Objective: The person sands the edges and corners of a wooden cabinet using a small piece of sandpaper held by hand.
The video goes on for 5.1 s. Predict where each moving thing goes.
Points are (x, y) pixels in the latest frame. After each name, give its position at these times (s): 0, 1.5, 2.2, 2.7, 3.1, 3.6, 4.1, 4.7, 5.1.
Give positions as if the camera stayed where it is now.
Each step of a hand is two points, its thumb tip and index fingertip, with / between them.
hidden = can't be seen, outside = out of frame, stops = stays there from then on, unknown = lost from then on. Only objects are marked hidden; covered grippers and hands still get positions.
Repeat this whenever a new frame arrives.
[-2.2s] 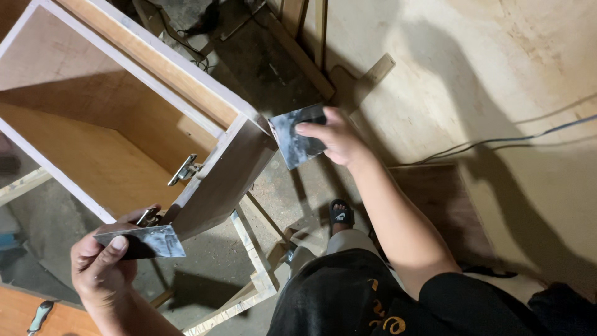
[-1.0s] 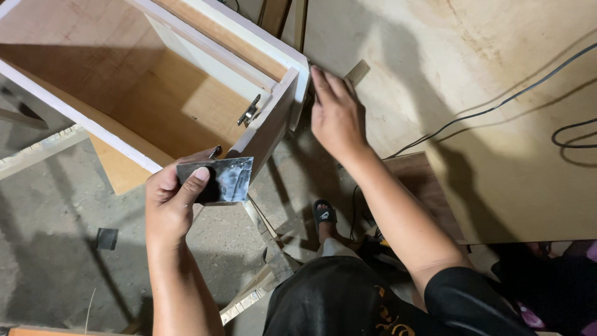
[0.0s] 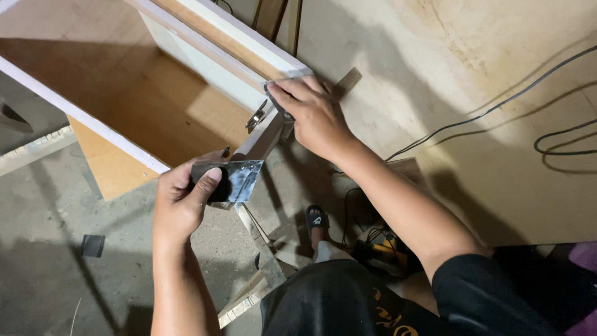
narrow metal putty scraper: (279, 101) (337, 79) (344, 108) (289, 80) (278, 91) (314, 109) (310, 116) (286, 115) (298, 135)
wide metal putty scraper: (228, 181) (251, 149) (214, 177) (222, 186) (216, 188) (215, 185) (216, 190) (216, 192) (216, 196)
left hand: (220, 170)/(225, 164) (251, 176)/(247, 160) (212, 193)/(210, 186) (214, 191)/(218, 189) (203, 191)/(211, 188) (211, 187)/(214, 186) (207, 193)/(211, 193) (208, 194)/(211, 197) (206, 196)/(210, 198)
right hand: (300, 108)/(269, 88) (341, 88)/(330, 67) (347, 114)/(336, 95) (313, 76)/(275, 76) (303, 84)/(262, 85) (329, 116)/(303, 112) (310, 123)/(304, 101) (287, 126)/(289, 103) (298, 130)/(300, 124)

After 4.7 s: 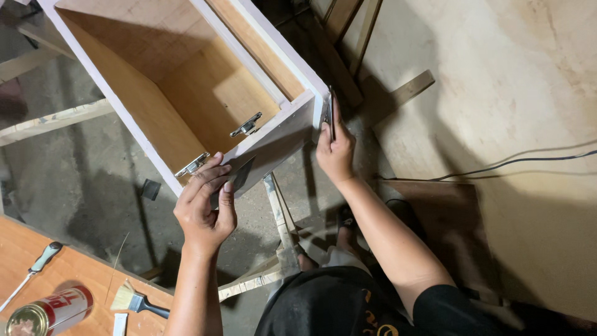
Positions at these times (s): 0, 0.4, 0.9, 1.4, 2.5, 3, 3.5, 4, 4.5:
narrow metal putty scraper: (329, 114) (340, 135) (330, 121) (321, 117) (334, 118) (334, 102) (341, 91) (349, 110) (325, 106)
wide metal putty scraper: (237, 179) (236, 182) (231, 191) (231, 193) stops
left hand: (229, 179)/(232, 182) (226, 181)/(231, 183) (220, 190)/(224, 191) (220, 191)/(224, 192) (217, 193)/(225, 194) (220, 193)/(226, 194) (220, 192)/(227, 192) (226, 189)/(227, 193) (227, 190)/(228, 193)
right hand: (328, 125)/(335, 102) (339, 131)/(344, 124) (324, 124)/(321, 118) (303, 128)/(322, 102) (341, 133)/(337, 110) (332, 121)/(325, 103) (336, 106)/(329, 89) (348, 136)/(351, 96) (301, 138)/(324, 101)

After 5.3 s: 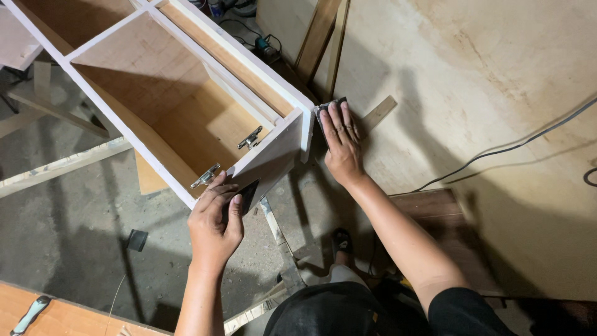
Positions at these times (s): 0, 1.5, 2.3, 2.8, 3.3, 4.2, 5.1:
narrow metal putty scraper: (330, 113) (316, 123) (321, 130) (319, 134) (318, 138) (330, 124) (326, 140)
wide metal putty scraper: (244, 198) (246, 201) (245, 203) (246, 201) (246, 202) (236, 215) (234, 220)
left hand: (238, 194)/(239, 198) (241, 197)/(241, 201) (240, 197)/(239, 202) (241, 194)/(240, 199) (241, 196)/(241, 202) (229, 210)/(232, 215) (228, 216)/(232, 220)
right hand: (333, 132)/(322, 111) (315, 142)/(317, 109) (320, 141)/(325, 118) (320, 149)/(317, 129) (313, 139)/(318, 121) (332, 141)/(328, 110) (329, 157)/(322, 133)

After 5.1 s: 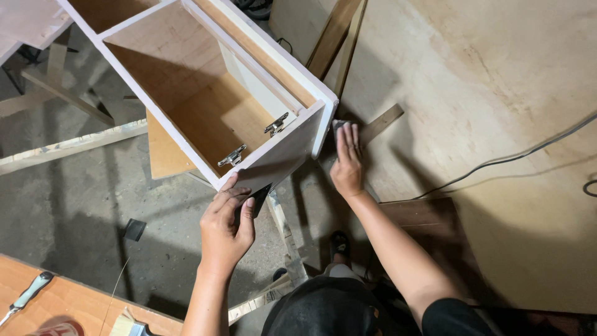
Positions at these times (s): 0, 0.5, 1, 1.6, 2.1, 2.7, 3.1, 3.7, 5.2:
narrow metal putty scraper: (341, 136) (342, 126) (334, 126) (343, 151) (314, 203) (362, 183) (385, 173) (383, 168) (327, 131)
wide metal putty scraper: (256, 202) (258, 199) (254, 202) (264, 220) (294, 209) (332, 201) (332, 197) (347, 199) (251, 186)
left hand: (251, 198)/(253, 202) (253, 194)/(254, 199) (250, 198)/(252, 202) (260, 209)/(265, 214) (287, 205)/(289, 204) (321, 197)/(319, 195) (325, 191)/(322, 192) (339, 191)/(340, 196) (251, 183)/(251, 180)
right hand: (343, 153)/(339, 129) (341, 128)/(347, 108) (338, 136)/(338, 109) (344, 154)/(344, 138) (325, 223)/(306, 215) (370, 196)/(357, 188) (387, 171)/(381, 159) (388, 163)/(381, 157) (329, 138)/(330, 123)

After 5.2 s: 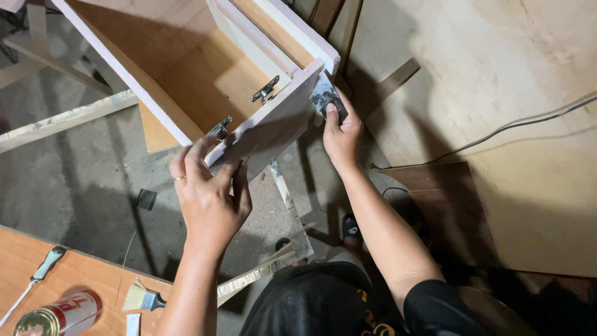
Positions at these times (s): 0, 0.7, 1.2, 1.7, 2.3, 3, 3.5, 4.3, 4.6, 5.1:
narrow metal putty scraper: (327, 98) (312, 101) (322, 131) (338, 119) (323, 99) (328, 174) (318, 207) (361, 191) (340, 185) (324, 219)
wide metal putty scraper: (239, 169) (237, 160) (237, 161) (266, 194) (265, 208) (269, 204) (284, 209) (283, 204) (289, 207) (275, 195)
left hand: (239, 165)/(238, 163) (236, 155)/(236, 154) (234, 156)/(234, 153) (261, 191)/(265, 187) (261, 203)/(265, 200) (252, 196)/(258, 198) (273, 192)/(276, 194) (275, 190)/(277, 192) (287, 189)/(289, 194) (270, 181)/(274, 184)
right hand: (330, 106)/(331, 88) (305, 112)/(309, 84) (322, 139)/(321, 118) (338, 123)/(340, 103) (320, 105)/(323, 81) (331, 182)/(324, 165) (327, 229)/(304, 220) (365, 187)/(362, 181) (348, 182)/(348, 175) (330, 214)/(313, 198)

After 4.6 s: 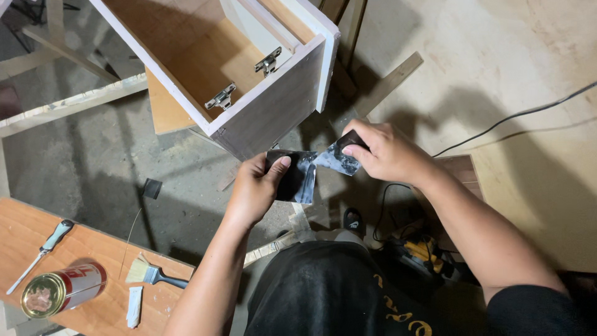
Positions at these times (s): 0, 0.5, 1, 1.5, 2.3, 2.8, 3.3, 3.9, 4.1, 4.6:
narrow metal putty scraper: (340, 155) (324, 190) (324, 88) (317, 85) (301, 99) (322, 76) (309, 97) (319, 85) (317, 84) (311, 82)
wide metal putty scraper: (291, 176) (277, 164) (232, 138) (238, 132) (234, 132) (230, 131) (232, 130) (231, 137) stops
left hand: (289, 159)/(291, 165) (273, 150)/(277, 154) (224, 130)/(222, 137) (233, 124)/(230, 129) (229, 123)/(225, 128) (224, 121)/(229, 114) (227, 119)/(223, 126) (225, 128)/(219, 136) stops
right hand: (348, 152)/(348, 145) (330, 185)/(314, 170) (333, 95)/(330, 79) (317, 97)/(319, 73) (299, 114)/(295, 87) (324, 89)/(323, 63) (315, 99)/(300, 85) (316, 95)/(320, 76) (317, 97)/(320, 76) (289, 96)/(302, 64)

